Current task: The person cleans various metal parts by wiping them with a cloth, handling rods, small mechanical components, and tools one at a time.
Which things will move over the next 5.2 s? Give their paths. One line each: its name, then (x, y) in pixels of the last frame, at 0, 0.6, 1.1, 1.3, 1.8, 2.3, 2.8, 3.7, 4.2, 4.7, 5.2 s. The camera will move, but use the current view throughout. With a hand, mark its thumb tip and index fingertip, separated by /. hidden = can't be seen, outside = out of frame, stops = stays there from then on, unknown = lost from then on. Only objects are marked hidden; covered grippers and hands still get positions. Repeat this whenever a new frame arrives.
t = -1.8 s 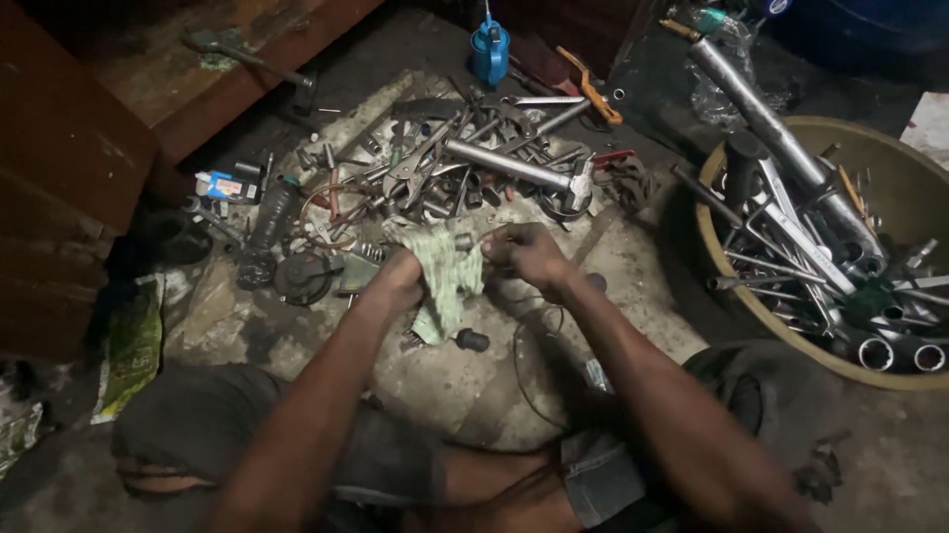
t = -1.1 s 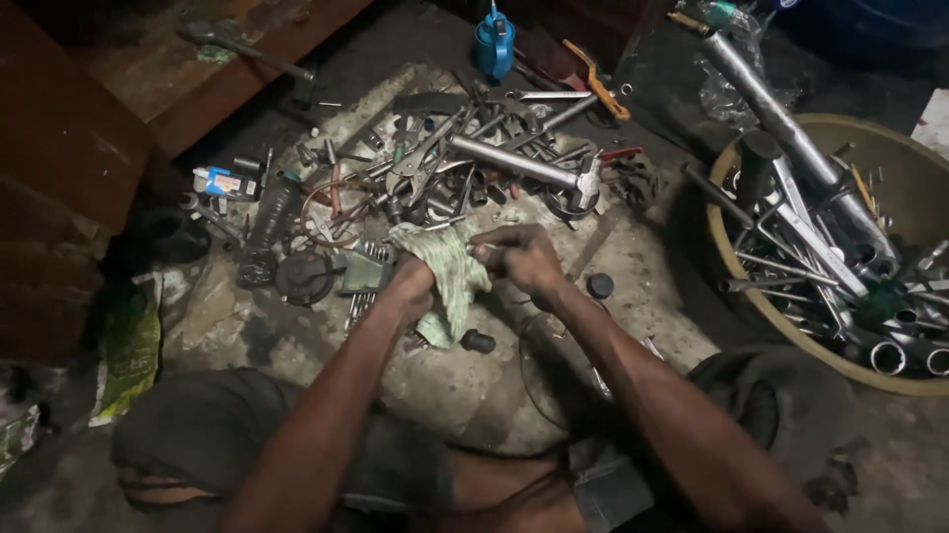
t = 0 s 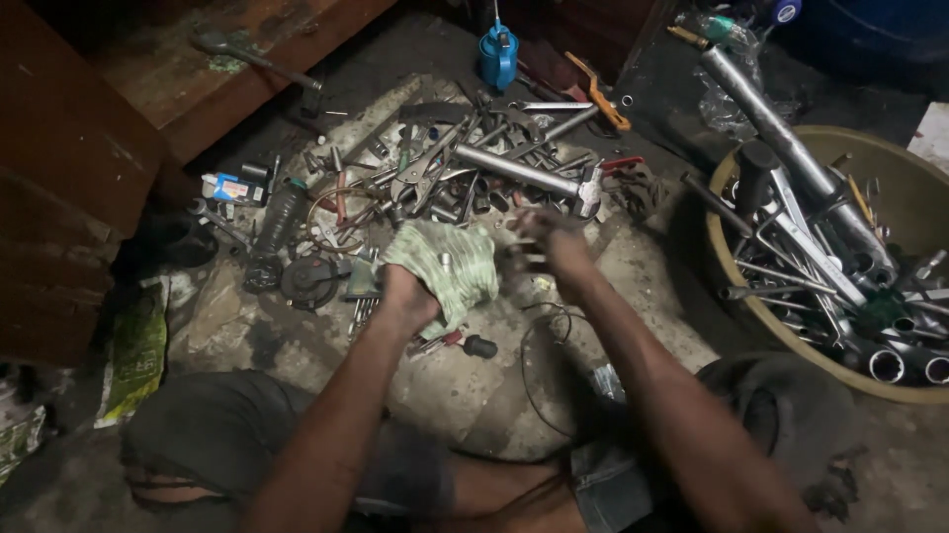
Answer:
light green striped cloth: (449, 269) (447, 270) (449, 278) (438, 272) (440, 271) (442, 270) (461, 287) (442, 276) (446, 272) (434, 264) (442, 261)
small chrome socket: (445, 264) (448, 264) (500, 255) (537, 306) (569, 277) (607, 241) (507, 241) (478, 259) (478, 257) (481, 261) (491, 265)
left hand: (414, 227)/(452, 226) (401, 227)/(444, 228) (421, 232)/(456, 235) (399, 228)/(434, 225) (400, 229)/(434, 227) (408, 229)/(439, 228) (454, 250)/(472, 249) (451, 249)/(460, 247) (428, 235)/(445, 234) (431, 240)/(449, 245) (422, 229)/(453, 228)
right hand: (529, 222)/(514, 221) (590, 214)/(583, 180) (493, 271)/(491, 254) (561, 233)/(570, 229) (528, 294)/(538, 286) (614, 217)/(599, 203) (519, 239)/(505, 228) (473, 271)/(475, 243) (492, 255)/(487, 247) (488, 249)/(491, 253) (494, 241)/(504, 274)

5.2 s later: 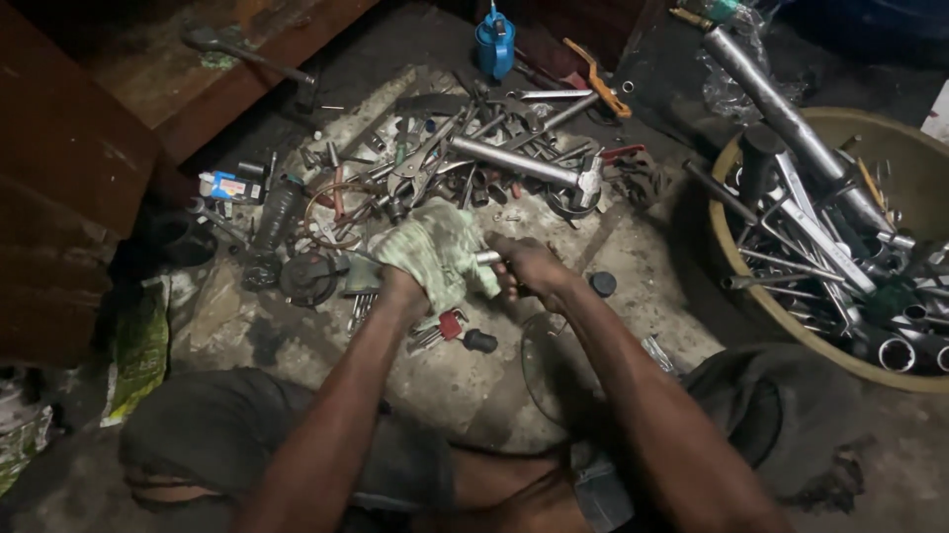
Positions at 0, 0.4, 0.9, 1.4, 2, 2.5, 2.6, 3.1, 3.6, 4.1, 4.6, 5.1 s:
light green striped cloth: (437, 255) (426, 254) (428, 254) (433, 252) (424, 258) (422, 260) (421, 262) (443, 271) (441, 273) (350, 223) (376, 249) (427, 256)
small chrome socket: (486, 258) (507, 224) (494, 231) (482, 254) (476, 259) (540, 223) hidden hidden hidden hidden hidden hidden
silver open-ended wrench: hidden hidden hidden hidden hidden hidden hidden hidden hidden (442, 252) (446, 258) (484, 183)
left hand: (416, 223)/(448, 221) (377, 224)/(414, 206) (385, 222)/(421, 209) (420, 225)/(454, 224) (367, 223)/(406, 206) (363, 220)/(405, 201) (362, 221)/(404, 202) (399, 229)/(438, 222) (400, 229)/(438, 227) (289, 195)/(331, 170) (321, 209)/(363, 197) (431, 226)/(451, 232)
right hand: (489, 234)/(499, 267) (517, 228)/(511, 227) (511, 221)/(491, 234) (484, 235)/(491, 259) (479, 258)/(480, 257) (562, 194)/(539, 199) (637, 174)/(634, 154) (399, 355)/(383, 329) (401, 384)/(387, 365) (488, 275)/(493, 248) (465, 283)/(471, 257) (496, 239)/(499, 225)

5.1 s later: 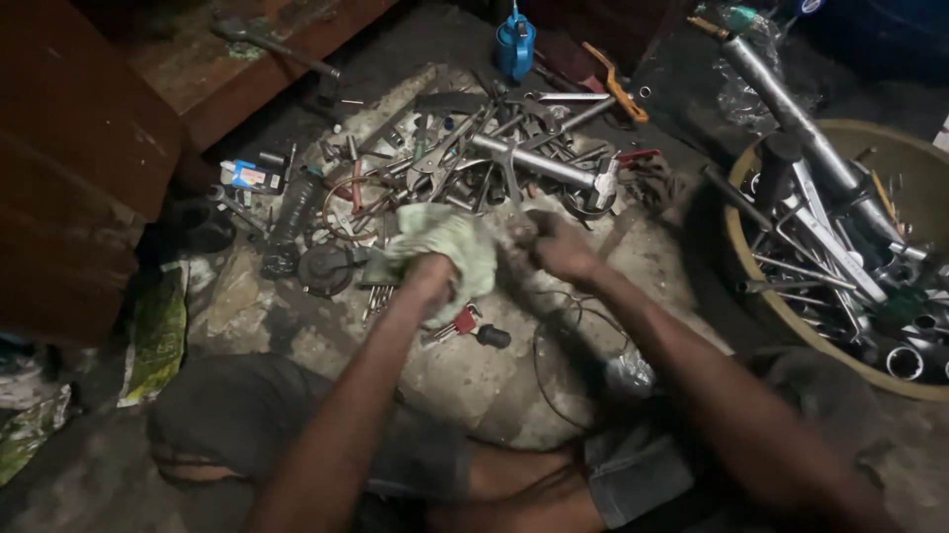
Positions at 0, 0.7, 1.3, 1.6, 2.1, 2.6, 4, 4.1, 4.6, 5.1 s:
light green striped cloth: (449, 252) (454, 265) (419, 250) (428, 246) (432, 262) (457, 273) (461, 264) (459, 262) (465, 262) (464, 277)
silver open-ended wrench: (512, 181) (443, 202) (460, 266) (469, 257) (476, 250) (512, 232) (484, 246) (488, 258) (491, 260) (495, 261)
left hand: (455, 221)/(474, 229) (461, 239)/(463, 231) (381, 207)/(399, 202) (414, 214)/(421, 204) (422, 238)/(413, 233) (447, 264)/(445, 254) (461, 258)/(457, 242) (462, 253)/(453, 241) (473, 260)/(465, 248) (456, 284)/(459, 266)
right hand: (521, 237)/(522, 223) (488, 256)/(484, 251) (493, 279)/(498, 294) (510, 263)/(514, 285) (516, 247)/(517, 253) (549, 205)/(539, 212) (492, 264)/(484, 262) (490, 268)/(486, 258) (503, 281)/(489, 257) (519, 286)/(502, 267)

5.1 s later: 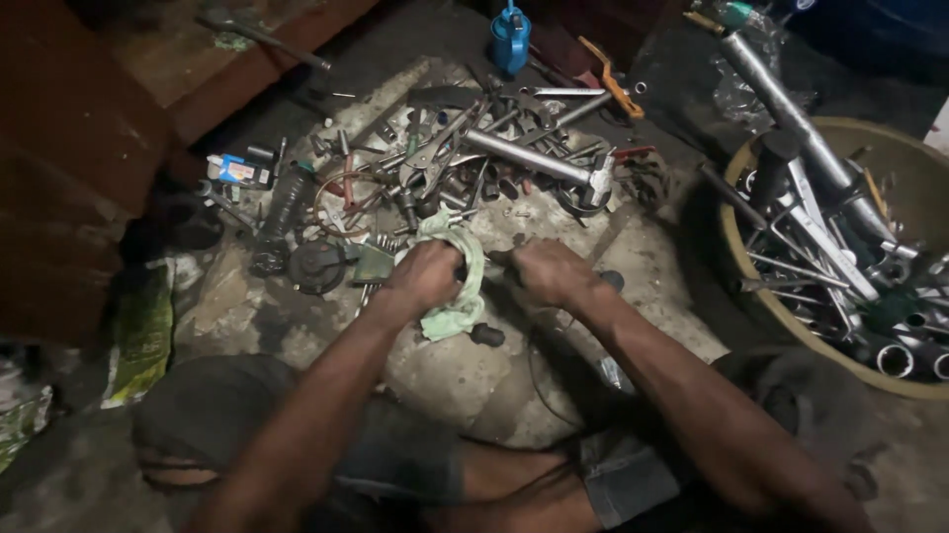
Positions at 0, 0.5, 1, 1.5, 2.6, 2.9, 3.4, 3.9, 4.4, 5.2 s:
light green striped cloth: (463, 274) (464, 259) (456, 262) (418, 218) (407, 220) (406, 217) (408, 220) (409, 223) (437, 238) (471, 255)
silver open-ended wrench: (494, 258) (486, 262) (485, 252) (645, 145) (836, 212) stops
hex key set in red holder: (458, 319) (458, 319) (458, 319) (458, 319) (458, 319) (458, 319) (456, 309) (504, 249) (494, 247) (501, 268)
left hand: (454, 282)/(458, 263) (456, 251)/(469, 229) (458, 241)/(464, 238) (383, 205)/(419, 190) (362, 176)/(412, 186) (365, 175)/(405, 182) (380, 185)/(406, 186) (386, 191)/(414, 189) (442, 216)/(464, 224) (462, 260)/(470, 255)
right hand: (517, 283)/(501, 264) (505, 275)/(486, 256) (520, 272)/(490, 247) (648, 146)/(638, 136) (589, 192)/(597, 172) (480, 305)/(464, 284) (469, 338)/(462, 301) (505, 229)/(499, 234) (506, 236)/(497, 234) (500, 216)/(498, 238)

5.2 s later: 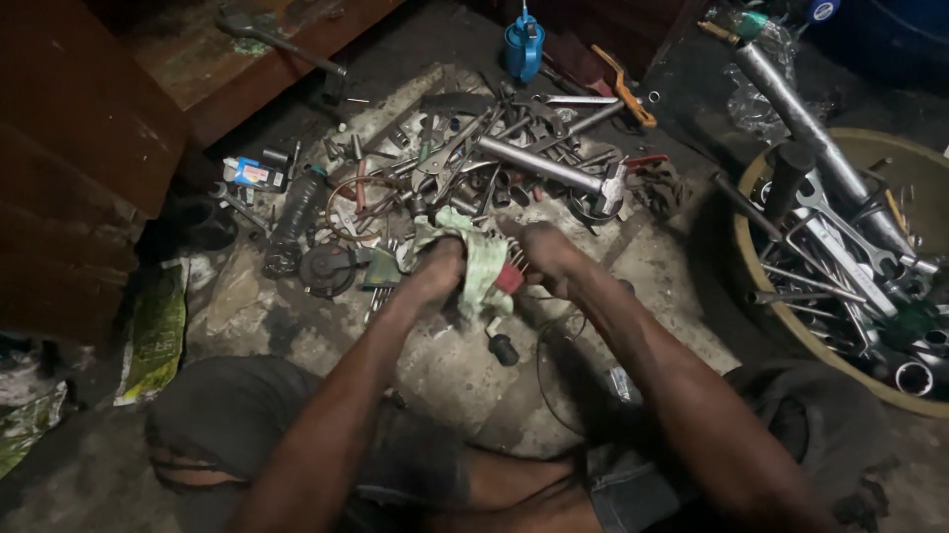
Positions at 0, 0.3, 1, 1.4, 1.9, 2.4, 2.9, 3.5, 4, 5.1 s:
light green striped cloth: (477, 262) (447, 252) (500, 280) (499, 297) (480, 282) (488, 272) (475, 286) (479, 282) (471, 263) (487, 271)
hex key set in red holder: (509, 275) (476, 240) (501, 278) (518, 303) (504, 292) (492, 282) hidden hidden (473, 260) hidden
left hand: (468, 266)/(477, 262) (445, 229)/(461, 231) (508, 270)/(518, 263) (507, 267)/(517, 268) (469, 234)/(490, 240) (466, 244)/(478, 246) (461, 241)/(481, 247) (482, 242)/(495, 252) (435, 220)/(478, 232) (498, 269)/(500, 250)
right hand: (508, 224)/(505, 246) (582, 181)/(573, 196) (495, 218)/(517, 254) (500, 211)/(515, 243) (498, 234)/(501, 235) (511, 229)/(515, 236) (469, 252)/(476, 232) (494, 248)/(487, 236) (524, 230)/(507, 213) (505, 217)/(487, 211)

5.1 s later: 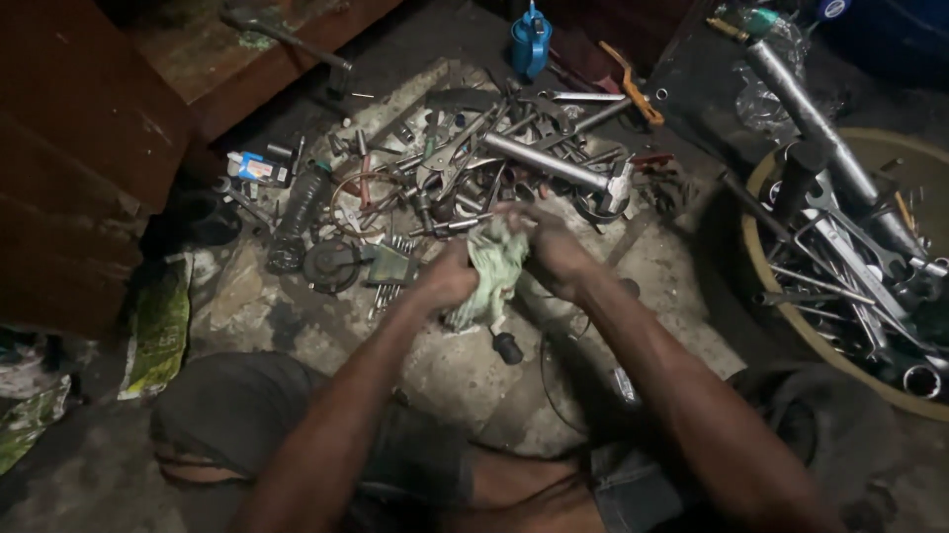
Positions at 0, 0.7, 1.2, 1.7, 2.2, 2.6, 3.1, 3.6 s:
light green striped cloth: (492, 271) (482, 280) (515, 286) (497, 274) (510, 288) (494, 271) (504, 285) (499, 282)
left hand: (504, 269)/(505, 250) (499, 281)/(509, 280) (503, 299)/(510, 285) (492, 284)/(497, 262) (500, 293)/(512, 278) (487, 281)/(495, 256) (499, 277)/(507, 260) (502, 265)/(510, 255)
right hand: (510, 217)/(492, 211) (514, 210)/(497, 203) (511, 247)/(496, 220) (521, 242)/(505, 209) (514, 246)/(503, 217) (508, 232)/(505, 180) (502, 238)/(498, 208) (514, 221)/(508, 216)

